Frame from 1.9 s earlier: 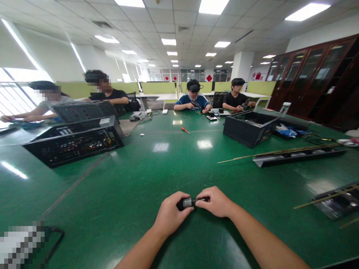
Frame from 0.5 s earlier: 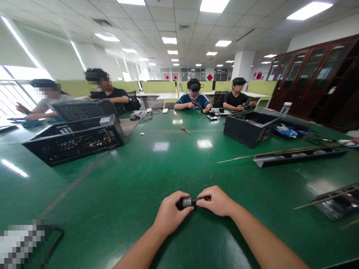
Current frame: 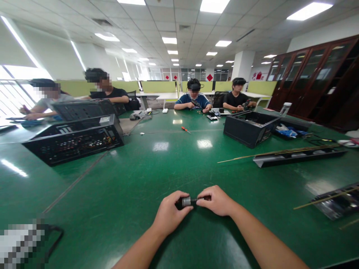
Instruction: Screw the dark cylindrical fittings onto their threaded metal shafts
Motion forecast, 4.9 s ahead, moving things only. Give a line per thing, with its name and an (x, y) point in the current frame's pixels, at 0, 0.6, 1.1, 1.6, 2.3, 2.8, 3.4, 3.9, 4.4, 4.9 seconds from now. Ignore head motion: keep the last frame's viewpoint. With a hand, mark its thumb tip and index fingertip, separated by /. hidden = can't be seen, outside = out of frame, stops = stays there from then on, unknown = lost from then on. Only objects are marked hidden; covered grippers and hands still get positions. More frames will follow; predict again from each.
right hand: (197, 202)/(197, 205) (198, 203)/(197, 205) (198, 203)/(198, 205) (198, 202)/(198, 205) (200, 202)/(200, 205) (200, 202)/(201, 206) (202, 201)/(202, 206) (203, 201)/(203, 206) (204, 201)/(203, 205) (206, 202)/(205, 205)

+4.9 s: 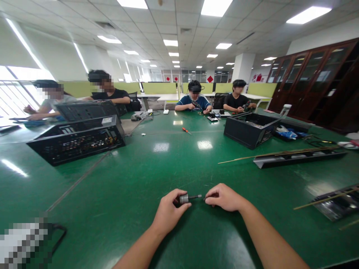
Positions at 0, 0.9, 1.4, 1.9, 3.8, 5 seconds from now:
dark cylindrical part with silver collar and threaded shaft: (184, 199) hidden hidden (82, 236) hidden (188, 200)
small dark cylindrical fitting: (212, 196) (210, 198) (209, 199) (207, 208) hidden (207, 199)
right hand: (207, 202)/(205, 204) (212, 204)/(209, 201) (211, 206)/(207, 202) (210, 213)/(203, 209) (210, 218)/(198, 208) (197, 204)/(197, 205)

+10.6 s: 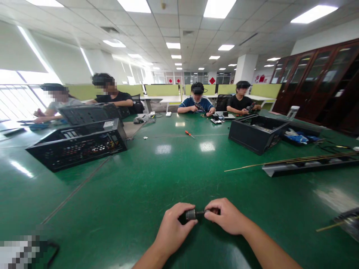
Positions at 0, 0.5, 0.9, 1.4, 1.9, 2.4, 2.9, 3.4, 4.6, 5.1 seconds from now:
dark cylindrical part with silver collar and threaded shaft: (190, 214) (190, 216) (190, 215) (190, 216) (190, 215) (189, 216) (189, 215) (189, 215) (159, 199) (136, 226)
small dark cylindrical fitting: (215, 211) (215, 212) (215, 211) (216, 211) (216, 211) (217, 210) (218, 210) (218, 209) (222, 215) (215, 218)
left hand: (193, 223)/(195, 211) (194, 222)/(196, 209) (194, 221)/(195, 209) (193, 222)/(195, 210) (193, 222)/(195, 209) (193, 221)/(195, 209) (192, 220)/(194, 209) (192, 220)/(194, 208) (165, 202)/(162, 190) unknown
right hand: (205, 217)/(204, 221) (206, 216)/(205, 221) (206, 215)/(206, 221) (206, 215)/(206, 221) (207, 215)/(207, 220) (207, 214)/(208, 220) (209, 214)/(208, 219) (209, 214)/(208, 219) (223, 218)/(223, 221) (218, 222)/(217, 224)

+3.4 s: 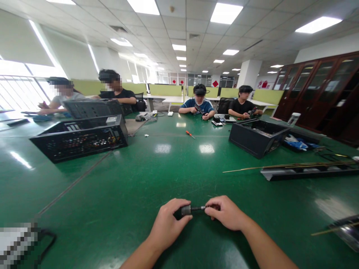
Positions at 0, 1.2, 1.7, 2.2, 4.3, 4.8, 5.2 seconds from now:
dark cylindrical part with silver collar and threaded shaft: (186, 210) (158, 193) (135, 217) (96, 256) hidden hidden hidden
small dark cylindrical fitting: (215, 207) (218, 213) (211, 215) (205, 218) hidden hidden hidden
left hand: (188, 216)/(191, 205) (163, 197)/(161, 185) unknown
right hand: (206, 211)/(205, 216) (219, 216)/(219, 219) (214, 220)/(213, 222) (206, 225)/(203, 223) (210, 232)/(196, 219) stops

